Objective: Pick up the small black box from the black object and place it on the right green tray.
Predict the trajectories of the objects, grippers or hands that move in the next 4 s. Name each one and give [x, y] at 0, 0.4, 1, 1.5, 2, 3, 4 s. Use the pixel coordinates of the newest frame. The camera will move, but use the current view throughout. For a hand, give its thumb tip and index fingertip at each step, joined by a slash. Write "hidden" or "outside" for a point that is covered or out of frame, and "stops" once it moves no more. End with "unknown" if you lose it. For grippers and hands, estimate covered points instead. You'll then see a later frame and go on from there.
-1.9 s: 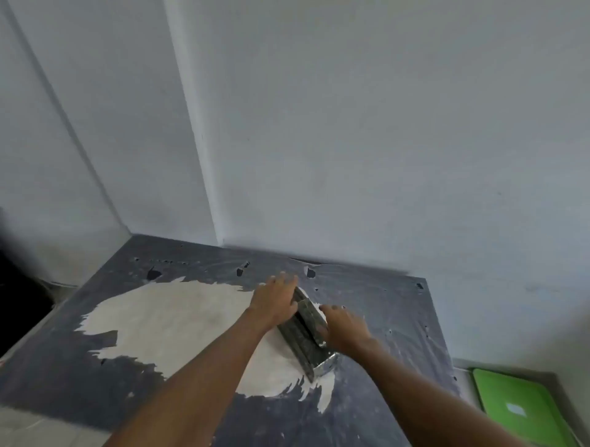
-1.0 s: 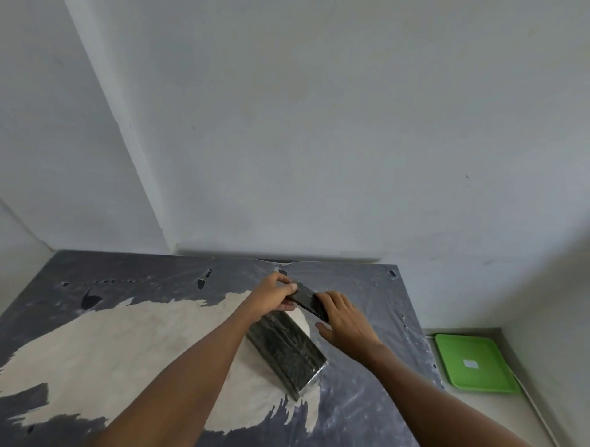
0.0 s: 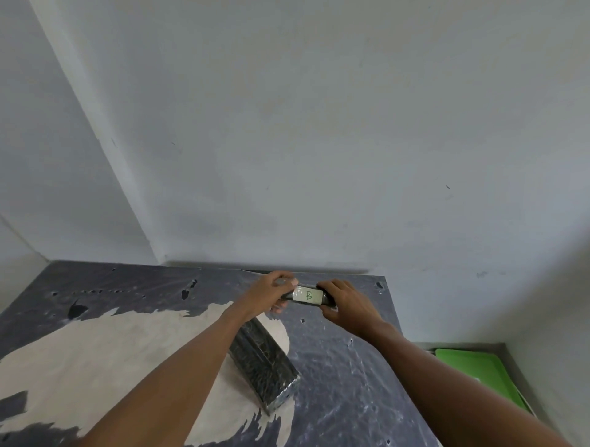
small black box labeled B: [307, 295] [336, 307] [398, 357] [513, 446] outside [552, 413] [482, 402]
left hand: [297, 284]/[295, 282] [328, 312]/[324, 296] [391, 374]/[390, 348] outside/[500, 435] outside [537, 422]/[519, 400] [467, 404]/[460, 390]
right hand: [322, 305]/[318, 286] [349, 318]/[346, 298] [419, 371]/[412, 348] outside/[532, 434] outside [566, 421]/[556, 405] [492, 407]/[486, 396]

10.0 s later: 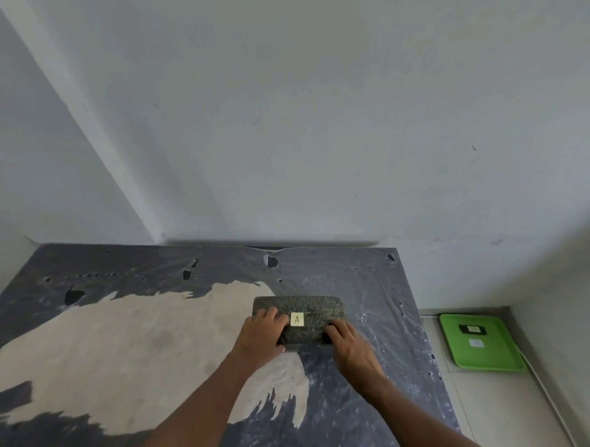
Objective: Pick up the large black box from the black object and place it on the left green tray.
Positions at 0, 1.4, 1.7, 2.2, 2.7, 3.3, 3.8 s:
large plastic-wrapped black box labeled A: [298, 320] [392, 326] [434, 336] [490, 373] [526, 358] [454, 346] [410, 343]
left hand: [284, 346]/[283, 322] [426, 372]/[405, 304] [483, 390]/[456, 315] [559, 446]/[520, 362] outside/[572, 341] [493, 374]/[481, 330] [431, 370]/[428, 337]
right hand: [332, 347]/[323, 331] [462, 363]/[461, 308] [519, 385]/[525, 324] outside outside [536, 381]/[534, 346] [459, 380]/[459, 357]

